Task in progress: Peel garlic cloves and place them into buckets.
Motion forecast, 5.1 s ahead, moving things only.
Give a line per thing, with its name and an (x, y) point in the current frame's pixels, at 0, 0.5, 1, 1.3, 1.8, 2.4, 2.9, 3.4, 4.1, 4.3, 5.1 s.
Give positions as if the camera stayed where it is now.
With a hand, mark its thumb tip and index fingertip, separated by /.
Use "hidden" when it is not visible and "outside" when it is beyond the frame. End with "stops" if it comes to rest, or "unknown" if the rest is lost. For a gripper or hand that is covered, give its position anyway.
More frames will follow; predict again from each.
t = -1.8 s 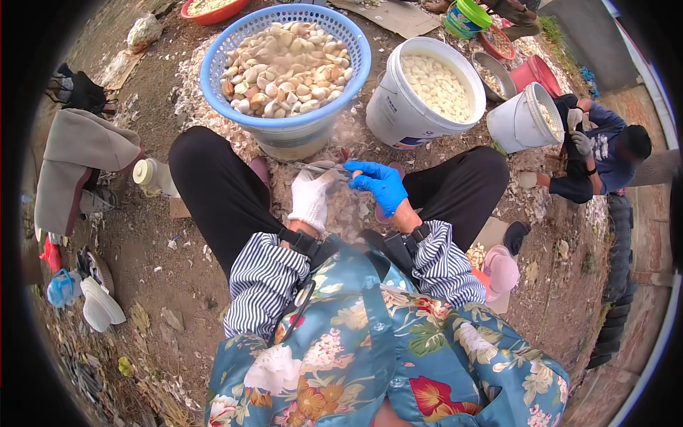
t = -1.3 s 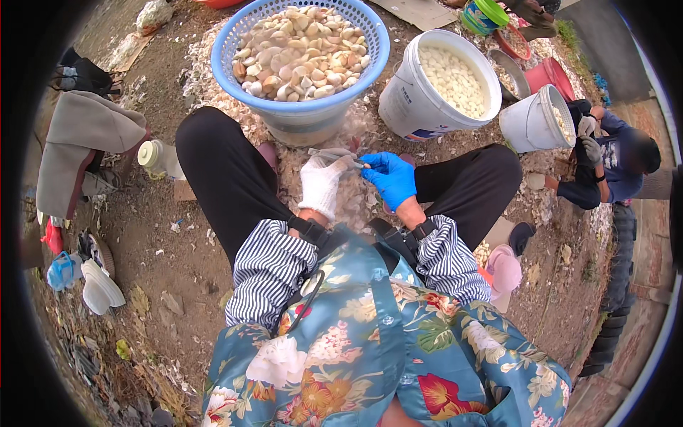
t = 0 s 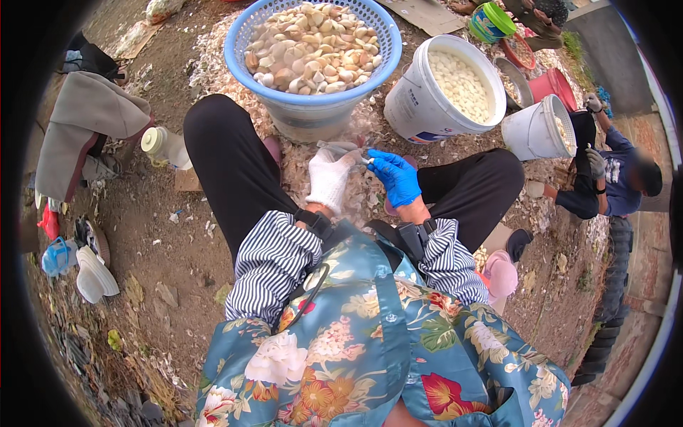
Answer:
garlic clove: (369, 161) (366, 163) (368, 166) (370, 171) (368, 172) (381, 163) (403, 142) hidden hidden hidden hidden
garlic clove: hidden hidden hidden hidden hidden hidden hidden hidden (398, 99) (389, 148) (367, 172)
left hand: (357, 153)/(354, 146) (348, 153)/(347, 147) (345, 154)/(345, 151) (349, 156)/(349, 152) (351, 157)/(351, 151) (343, 159)/(341, 157) (350, 163)/(348, 160) (364, 162)/(364, 163) (357, 152)/(356, 148) (356, 149)/(355, 141) (348, 150)/(348, 148)
right hand: (379, 161)/(375, 151) (373, 166)/(370, 157) (373, 161)/(363, 152) (376, 162)/(367, 156) (375, 163)/(363, 159) (391, 153)/(378, 144) (401, 145)/(397, 126) (385, 50)/(380, 40) (405, 99)/(393, 90) (396, 144)/(383, 138) (371, 169)/(363, 168)

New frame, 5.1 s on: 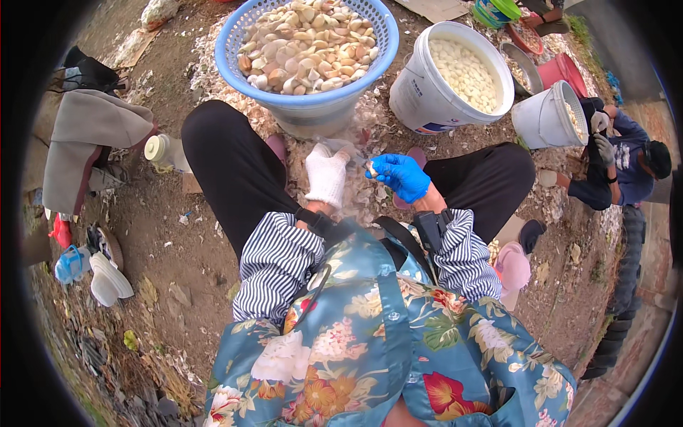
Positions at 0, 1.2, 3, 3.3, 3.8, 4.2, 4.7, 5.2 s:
small metal knife: (339, 151) (342, 150) (348, 153) (356, 156) (345, 152) (346, 149) (355, 156) (366, 163)
garlic clove: (371, 169) (370, 166) (371, 162) (377, 159) (379, 152) (371, 157) (372, 160) (389, 156)
right hand: (375, 165)/(368, 164) (376, 155)/(366, 161) (377, 159)/(369, 151) (383, 155)/(370, 149) (389, 149)/(376, 143) (380, 153)/(370, 144) (379, 152)/(368, 151) (398, 148)/(382, 142)

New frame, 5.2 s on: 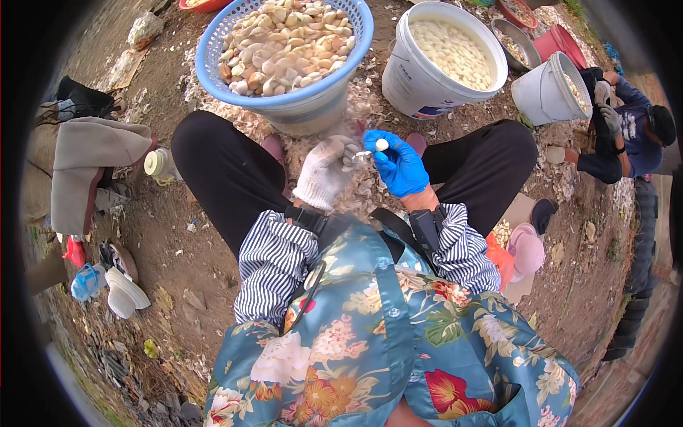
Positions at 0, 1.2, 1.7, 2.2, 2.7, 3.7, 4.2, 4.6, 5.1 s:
translucent water bottle: (166, 167) (166, 167) (166, 167) (184, 162) (185, 171) (124, 193) (131, 218) (135, 200) (135, 215)
cream bottle lid: (153, 162) (153, 162) (153, 162) hidden hidden (92, 194) (74, 190) (83, 178) (88, 195)
left hand: (336, 143)/(348, 140) (362, 146)/(365, 155) (147, 168)/(142, 161) (180, 153)/(165, 151) (177, 170)/(160, 172) (100, 188)/(84, 189) (89, 194)/(67, 182) (108, 174)/(81, 159) (114, 185)/(86, 164)
right hand: (390, 136)/(372, 132) (300, 66)/(288, 50) (391, 84)/(383, 72) (389, 146)/(382, 139) (360, 156)/(353, 149) unknown

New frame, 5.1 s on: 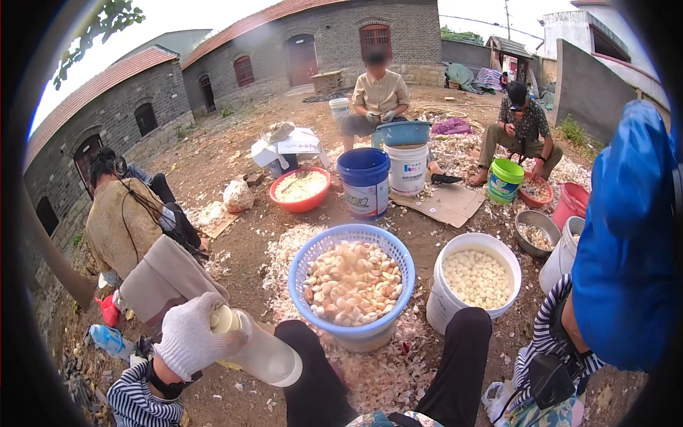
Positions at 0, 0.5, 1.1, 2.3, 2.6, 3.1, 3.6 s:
translucent water bottle: (261, 351) (275, 332) (314, 340) (372, 367) (378, 362) (389, 356) (388, 359)
cream bottle lid: (223, 320) (244, 291) (258, 308) (363, 347) (369, 323) (367, 327) (364, 332)
left hand: (245, 327)/(224, 302) (256, 307)/(236, 278) (284, 336)/(266, 279) (374, 370)/(360, 325) (380, 334)/(356, 311) (366, 349)/(354, 302) (366, 354)/(342, 322)

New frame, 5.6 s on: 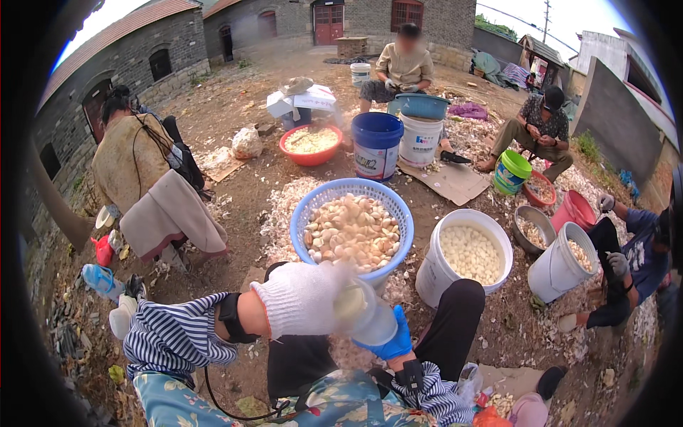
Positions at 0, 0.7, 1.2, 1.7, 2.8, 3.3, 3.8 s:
small metal knife: hidden (342, 285) (339, 267) hidden (574, 365) (513, 375) hidden
translucent water bottle: (372, 318) (366, 316) (367, 316) hidden (373, 307) (368, 309) (379, 302)
cream bottle lid: (350, 302) (343, 299) (343, 289) hidden (519, 333) (474, 345) (334, 279)
left hand: (352, 322)/(346, 276) (341, 327)/(345, 274) (350, 310)/(322, 271) (403, 304)/(393, 259) (385, 324)/(402, 288) (376, 333)/(394, 297) (319, 308)/(312, 259)

